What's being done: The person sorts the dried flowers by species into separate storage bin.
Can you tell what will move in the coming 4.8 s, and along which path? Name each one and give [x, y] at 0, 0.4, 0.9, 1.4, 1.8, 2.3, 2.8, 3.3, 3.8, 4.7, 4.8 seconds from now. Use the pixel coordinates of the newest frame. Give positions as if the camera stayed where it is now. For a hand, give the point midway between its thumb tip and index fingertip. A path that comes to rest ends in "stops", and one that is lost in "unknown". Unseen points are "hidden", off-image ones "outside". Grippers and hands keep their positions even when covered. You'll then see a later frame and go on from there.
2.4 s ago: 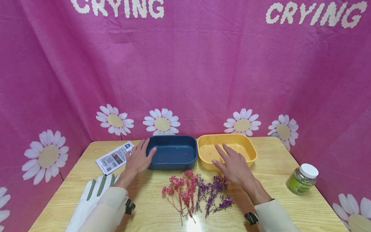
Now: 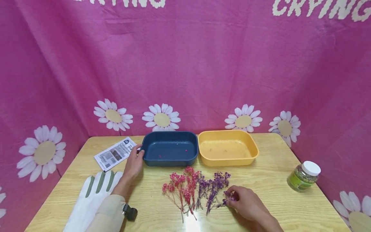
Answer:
small purple dried flower sprig: [227, 198] [229, 196] [230, 194] [229, 188] [220, 177] [209, 160] [194, 145] [185, 141] [171, 145] stops
right hand: [226, 196] [228, 194] [228, 189] [226, 185] [219, 173] [208, 158] [195, 143] [185, 138] [182, 137] [198, 145] [201, 147]

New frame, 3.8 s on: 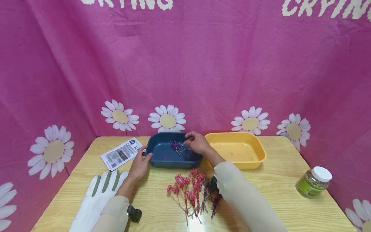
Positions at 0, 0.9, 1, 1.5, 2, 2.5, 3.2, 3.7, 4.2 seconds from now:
large purple dried flower sprig: [216, 199] [216, 199] [216, 199] [216, 199] [216, 199] [216, 199] [224, 186] [224, 184] [224, 183]
right hand: [188, 139] [204, 147] [206, 149] [214, 154] [221, 163] [226, 174] [224, 190] stops

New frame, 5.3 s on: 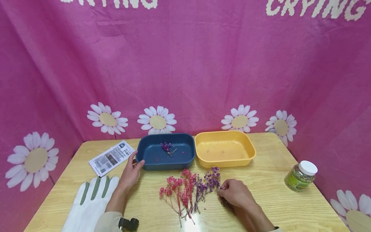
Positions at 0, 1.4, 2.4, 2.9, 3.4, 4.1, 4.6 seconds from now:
large purple dried flower sprig: [215, 182] [210, 158] [182, 141] [173, 143] [170, 148] stops
right hand: [223, 189] [212, 164] [185, 145] [179, 143] [181, 143] [194, 157] [200, 172]

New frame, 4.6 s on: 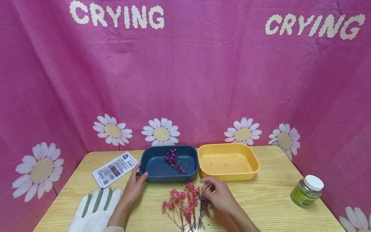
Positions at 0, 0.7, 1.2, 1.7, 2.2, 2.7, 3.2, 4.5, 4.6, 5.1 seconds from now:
pale purple dried flower sprig: [204, 205] [203, 204] [205, 204] [209, 202] [213, 196] [216, 193] [213, 190] [196, 167] [193, 164] [186, 154]
right hand: [204, 184] [208, 202] [210, 204] [211, 203] [218, 201] [219, 197] [219, 194] [201, 172] [198, 169] [191, 157]

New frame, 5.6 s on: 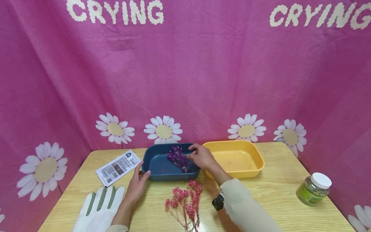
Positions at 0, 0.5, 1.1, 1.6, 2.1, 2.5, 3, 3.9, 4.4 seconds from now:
left hand: [150, 164] [150, 163] [148, 161] [145, 158] [151, 157] [159, 160] [169, 172] [177, 198] [185, 209]
right hand: [191, 152] [196, 152] [214, 158] [228, 160] [248, 159] [254, 160] [257, 160] stops

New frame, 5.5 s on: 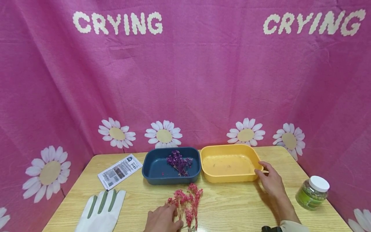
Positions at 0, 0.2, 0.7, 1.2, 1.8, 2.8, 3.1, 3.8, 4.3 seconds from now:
pink dried flower sprig: [179, 202] [177, 202] [171, 195] [176, 185] [186, 171] [206, 155] [208, 150] [221, 161] [224, 162]
left hand: [181, 216] [178, 217] [170, 211] [179, 202] [190, 186] [211, 168] [212, 162] [216, 163] [216, 162]

